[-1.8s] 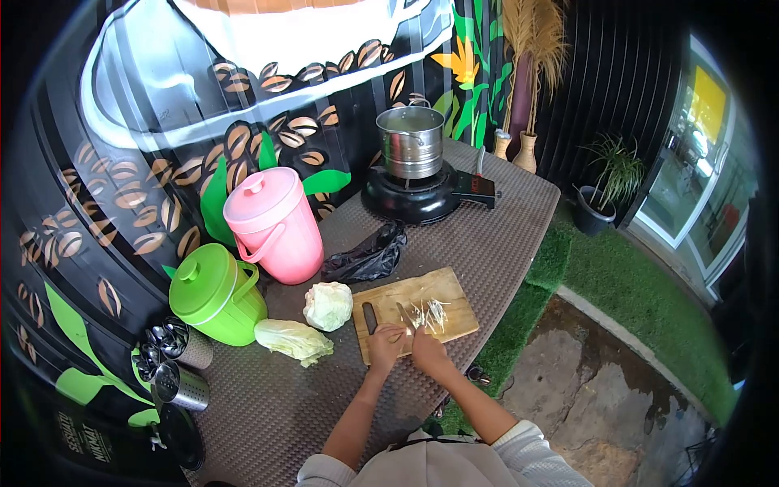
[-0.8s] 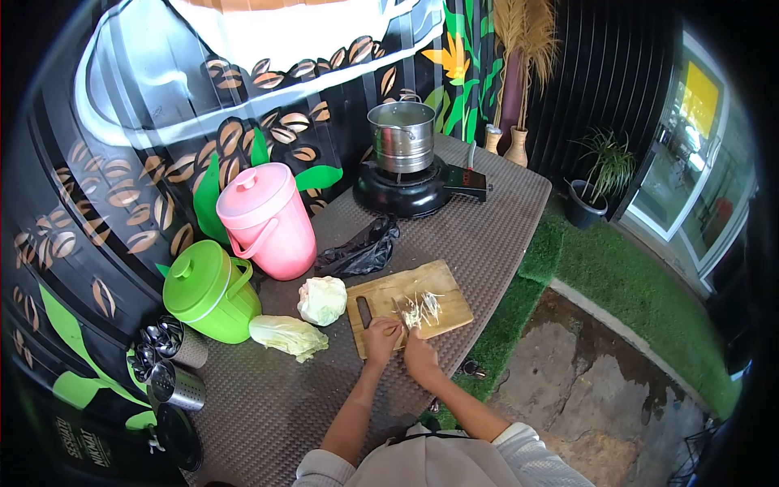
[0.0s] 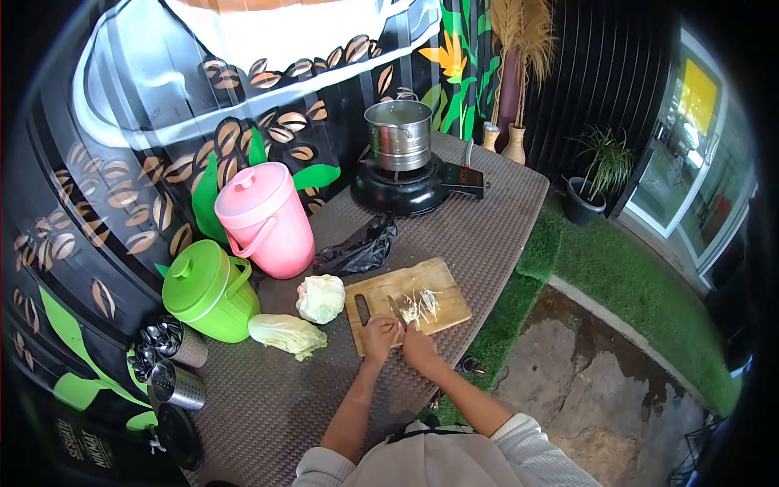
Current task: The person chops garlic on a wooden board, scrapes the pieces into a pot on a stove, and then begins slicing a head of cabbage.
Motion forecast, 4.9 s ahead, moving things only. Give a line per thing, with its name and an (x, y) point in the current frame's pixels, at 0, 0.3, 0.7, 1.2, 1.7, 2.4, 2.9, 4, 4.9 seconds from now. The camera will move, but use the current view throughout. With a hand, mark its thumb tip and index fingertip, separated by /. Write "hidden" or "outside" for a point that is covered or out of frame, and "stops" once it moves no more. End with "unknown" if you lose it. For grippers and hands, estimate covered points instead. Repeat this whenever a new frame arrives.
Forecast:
kitchen knife: (399, 314) (393, 313) (398, 321) (403, 322) (414, 326) (416, 321) (415, 310) (418, 313) (451, 295)
left hand: (398, 326)/(395, 323) (397, 324)/(394, 321) (395, 323)/(393, 322) (394, 323)/(392, 323) (399, 324)/(397, 320) (399, 324)/(398, 322) (403, 320)/(398, 321) (396, 321)/(392, 323) (428, 306)/(430, 292)
right hand: (407, 340)/(412, 330) (405, 336)/(408, 330) (407, 344)/(413, 336) (416, 346)/(420, 338) (423, 345)/(430, 341) (425, 338)/(432, 333) (425, 331)/(430, 324) (432, 331)/(437, 328) (463, 313)/(467, 311)

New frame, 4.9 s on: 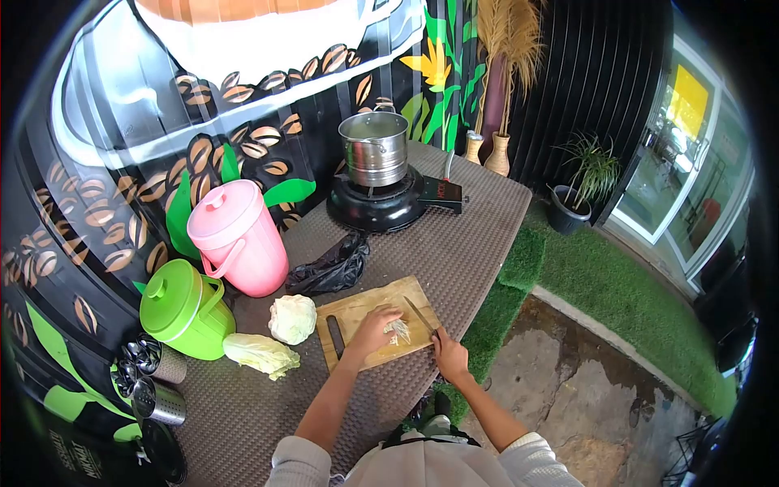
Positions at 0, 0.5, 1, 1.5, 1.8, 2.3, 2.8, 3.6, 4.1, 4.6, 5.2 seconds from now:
right hand: (434, 337)/(439, 334) (441, 344)/(446, 339) (426, 352)/(434, 343) (428, 351)/(435, 337) (428, 356)/(432, 336) (432, 352)/(435, 339) (428, 348)/(431, 339) (429, 345)/(432, 334) (427, 335)/(431, 324) (424, 324)/(429, 317) (424, 336)/(429, 320)

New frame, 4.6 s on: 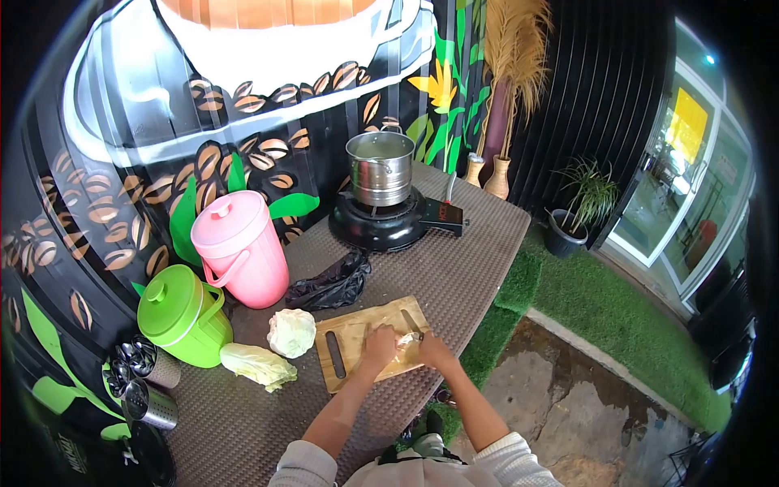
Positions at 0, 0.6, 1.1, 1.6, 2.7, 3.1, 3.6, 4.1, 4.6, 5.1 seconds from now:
right hand: (422, 343)/(428, 336) (422, 355)/(427, 339) (419, 357)/(423, 347) (416, 367)/(423, 354) (415, 348)/(421, 341) (414, 359)/(420, 347) stops

